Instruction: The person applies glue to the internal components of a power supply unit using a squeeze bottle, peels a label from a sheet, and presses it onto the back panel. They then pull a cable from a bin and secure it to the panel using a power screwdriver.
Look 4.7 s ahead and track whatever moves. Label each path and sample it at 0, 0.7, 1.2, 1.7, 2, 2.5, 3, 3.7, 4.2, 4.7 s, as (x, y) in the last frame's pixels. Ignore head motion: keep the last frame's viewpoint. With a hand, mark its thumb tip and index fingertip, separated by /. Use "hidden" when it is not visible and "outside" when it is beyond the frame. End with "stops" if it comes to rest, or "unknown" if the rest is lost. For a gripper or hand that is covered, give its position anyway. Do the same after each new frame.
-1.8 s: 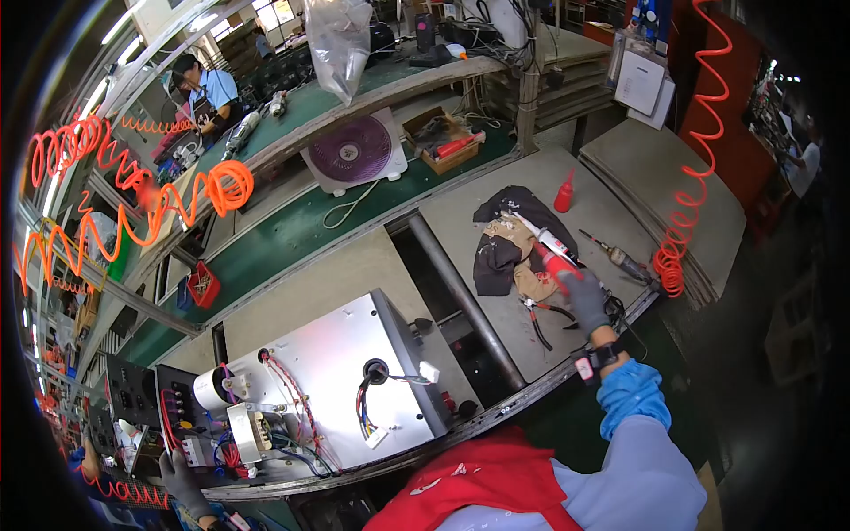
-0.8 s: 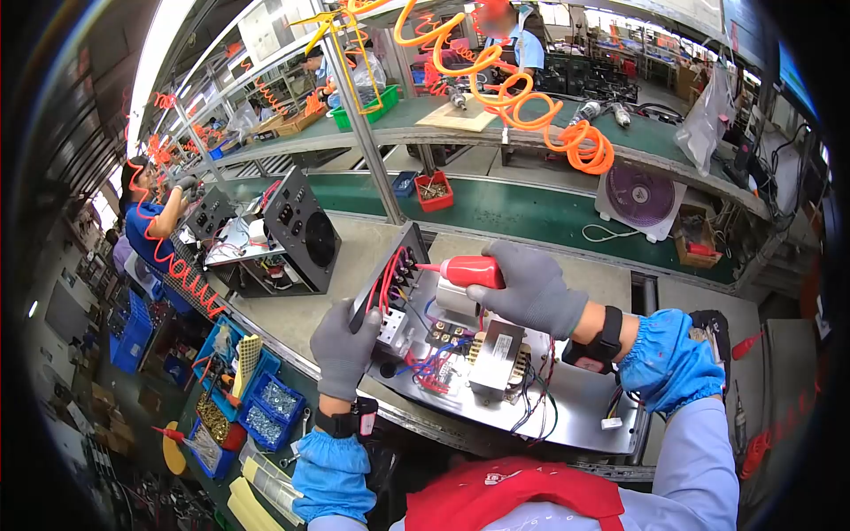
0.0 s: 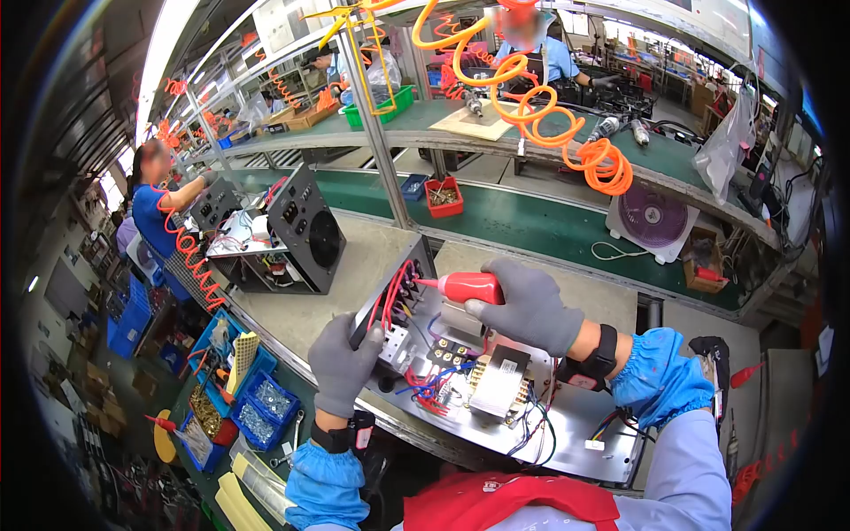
red glue squeeze bottle: (467, 287) (463, 294) (461, 300) (488, 294) (567, 283) (565, 289) (569, 287) (507, 487) (486, 471) (487, 465)
open metal power supply unit: (491, 372) (491, 373) (491, 373) (493, 374) (488, 371) (472, 384) (470, 369) (500, 351) stops
left hand: (378, 329)/(358, 321) (377, 329)/(358, 320) (375, 330)/(360, 318) (383, 338)/(362, 329) (401, 315)/(386, 305) (424, 308)/(417, 291) (425, 306)/(415, 292) (380, 305)/(368, 297) (385, 305)/(376, 293) (389, 308)/(369, 306)
right hand: (473, 306)/(487, 278) (468, 315)/(481, 283) (465, 321)/(480, 289) (497, 307)/(508, 280) (591, 278)/(574, 285) (589, 286)/(572, 293) (592, 284)/(575, 289) (507, 506)/(534, 480) (481, 486)/(509, 467) (482, 479)/(511, 460)

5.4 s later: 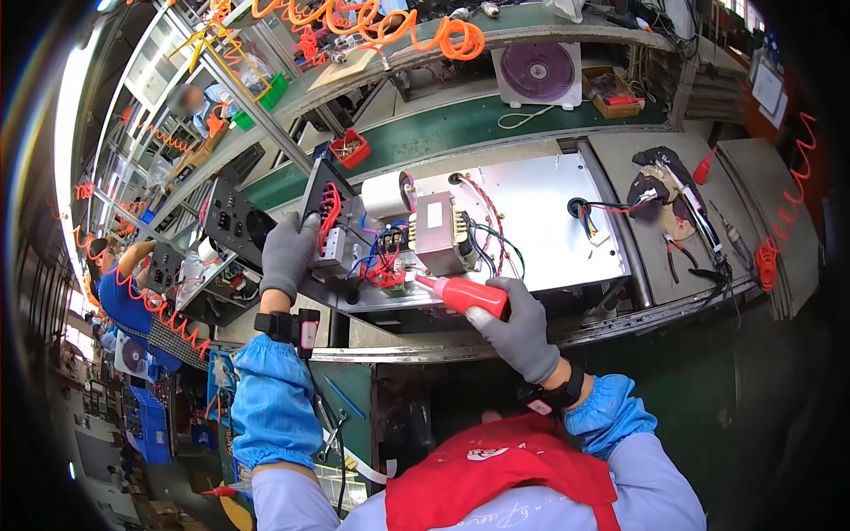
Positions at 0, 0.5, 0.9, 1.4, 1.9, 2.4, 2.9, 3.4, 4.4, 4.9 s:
red glue squeeze bottle: (467, 296) (465, 297) (460, 297) (480, 314) (601, 360) (639, 217) (610, 141) (603, 272) (626, 271) (556, 170)
open metal power supply unit: (449, 234) (453, 233) (452, 232) (458, 232) (468, 229) (463, 232) (461, 207) (452, 216) stops
left hand: (314, 214)/(302, 228) (314, 214)/(302, 227) (314, 213)/(301, 226) (309, 214)/(302, 220) (302, 226)/(299, 207) (296, 263)/(292, 232) (313, 245)/(305, 220) (304, 244)/(297, 222) (307, 244)/(296, 225) (314, 193)/(311, 174)
right hand: (472, 313)/(491, 285) (467, 313)/(488, 284) (462, 317)/(482, 285) (485, 335)/(506, 301) (629, 368)/(616, 349) (637, 230)/(663, 233) (610, 147)/(634, 153) (603, 283)/(618, 262) (634, 275)/(641, 261) (556, 187)/(581, 169)

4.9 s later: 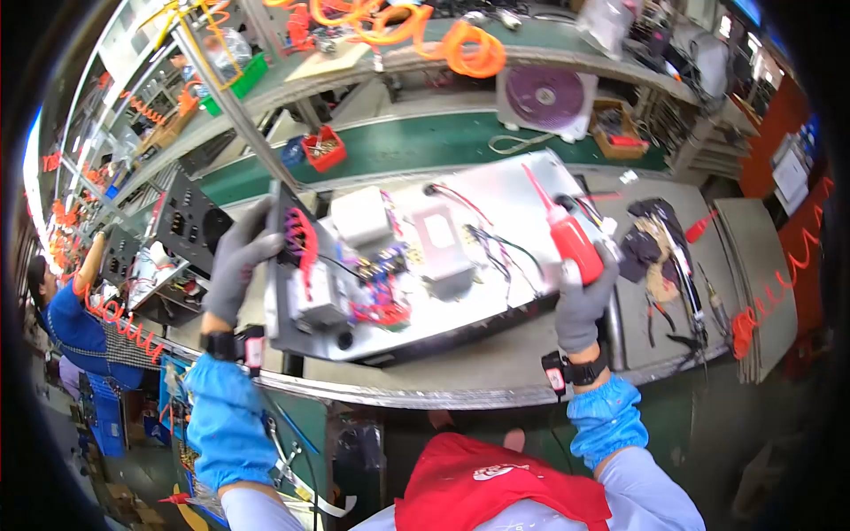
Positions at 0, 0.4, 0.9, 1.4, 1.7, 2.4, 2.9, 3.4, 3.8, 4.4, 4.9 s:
red glue squeeze bottle: (572, 243) (569, 229) (558, 150) (749, 260) (491, 462) (405, 431) (412, 399) (414, 394) (410, 396) (400, 385) (405, 383)
open metal power supply unit: (432, 259) (441, 265) (463, 235) (469, 261) (463, 272) stops
left hand: (275, 240)/(274, 204) (282, 178)/(292, 177) (377, 320)/(377, 320) (527, 439)/(531, 395) (429, 477)/(459, 446) (390, 434)/(413, 429) (395, 399)/(413, 399) (401, 394)/(415, 395) (396, 398)/(410, 397) (387, 386)/(403, 384) (394, 384)/(410, 382)
right hand: (570, 265)/(599, 246) (567, 241)/(594, 228) (569, 158)/(577, 144) (768, 297)/(757, 254) (488, 492)/(542, 450) (403, 439)/(408, 441) (417, 406)/(415, 417) (417, 400)/(415, 412) (411, 405)/(412, 417) (401, 390)/(403, 403) (405, 387)/(407, 403)

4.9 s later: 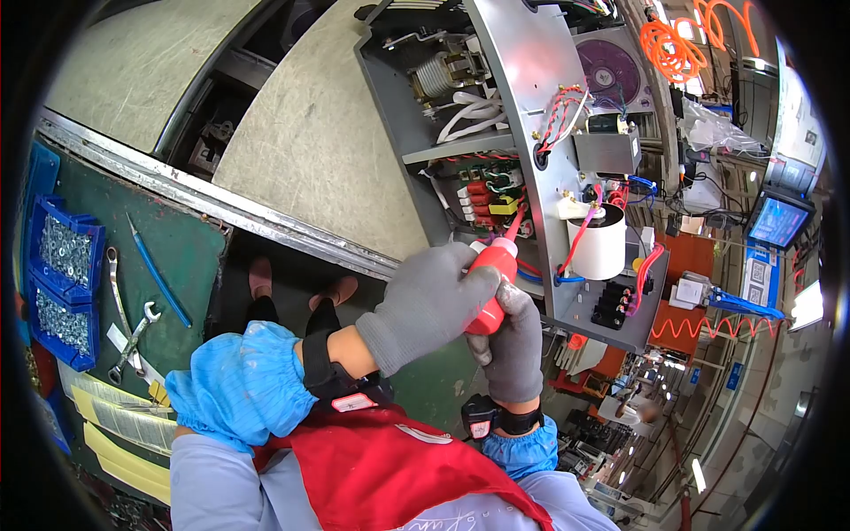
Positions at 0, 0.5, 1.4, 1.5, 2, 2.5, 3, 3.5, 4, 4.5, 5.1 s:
red glue squeeze bottle: (491, 276) (496, 282) (477, 245) (477, 242) (478, 251) (413, 221) (399, 164) (386, 153) (407, 78) (385, 80) (361, 80)
left hand: (484, 275)/(474, 270) (490, 280)/(479, 277) (468, 241)/(460, 234) (469, 237)/(460, 232) (471, 245)/(462, 239) (397, 215)/(397, 208) (389, 145)/(386, 157) (373, 134)/(376, 145) (393, 59)/(393, 72) (372, 61)/(372, 75) (351, 60)/(350, 76)
right hand: (507, 287)/(478, 303) (513, 292)/(482, 305) (494, 254)/(460, 254) (496, 250)/(461, 250) (493, 258)/(459, 269) (419, 229)/(394, 241) (408, 156)/(390, 177) (392, 146)/(376, 168) (415, 68)/(396, 87) (390, 70)/(374, 92) (367, 69)/(355, 91)

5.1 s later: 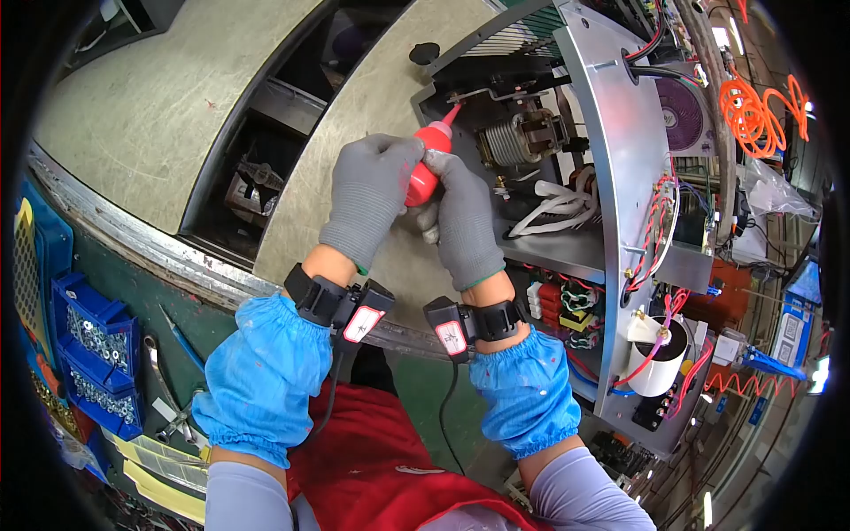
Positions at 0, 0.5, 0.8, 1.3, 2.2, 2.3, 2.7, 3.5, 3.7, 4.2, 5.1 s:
red glue squeeze bottle: (425, 157) (411, 359) (465, 442) (576, 397) (609, 321) stops
open metal power supply unit: (602, 262) (602, 262) (602, 262) (602, 262) (610, 245) (612, 244) (582, 258) (565, 227) stops
small thin metal blade: hidden hidden hidden hidden hidden hidden hidden (196, 507) (192, 508) (178, 512) (240, 501)
left hand: (415, 141)/(413, 155) (398, 377)/(404, 360) (454, 448)/(455, 433) (509, 425)/(505, 410) (635, 437)/(640, 435) (633, 437)/(638, 435) (588, 487)/(581, 497) (247, 524)/(243, 513) outside/(239, 526) (207, 523)/(199, 509) (115, 437)/(106, 432)
right hand: (435, 154)/(419, 179) (413, 387)/(413, 356) (458, 463)/(458, 435) (578, 401)/(572, 396) (696, 325)/(685, 305) (700, 332)/(692, 314) (667, 407)/(671, 385) (216, 513)/(207, 503) (190, 477)/(187, 469) (203, 528)/(196, 510) (259, 513)/(247, 496)

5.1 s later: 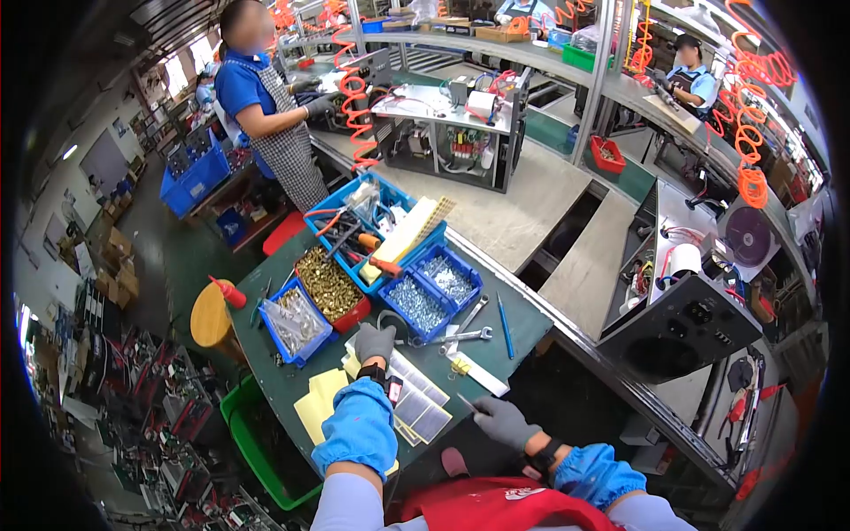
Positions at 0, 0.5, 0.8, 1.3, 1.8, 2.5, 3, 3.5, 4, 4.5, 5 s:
curled narrow label strip: (392, 321) (300, 316) (382, 364) (390, 373) (391, 371) (392, 370) (392, 371) (392, 371) (392, 370) (392, 370) (378, 373)
small thin metal blade: (467, 404) (491, 424) (481, 443) (503, 438) (508, 441) (511, 438) (511, 437) (514, 437) (516, 440) (516, 441) (509, 436)
left hand: (390, 330)/(371, 331) (337, 341)/(327, 336) (391, 402)/(384, 395) (401, 411)/(389, 403) (403, 411)/(389, 404) (405, 410)/(388, 403) (403, 411)/(389, 403) stops
right hand: (477, 415)/(474, 406) (502, 437)/(496, 432) (494, 455)/(488, 450) (516, 451)/(509, 445) (520, 451)/(513, 447) (521, 449)/(515, 445) (524, 448)/(517, 444) (528, 448)/(519, 445) (527, 450)/(520, 446) (528, 451)/(519, 446) (521, 444)/(516, 443)

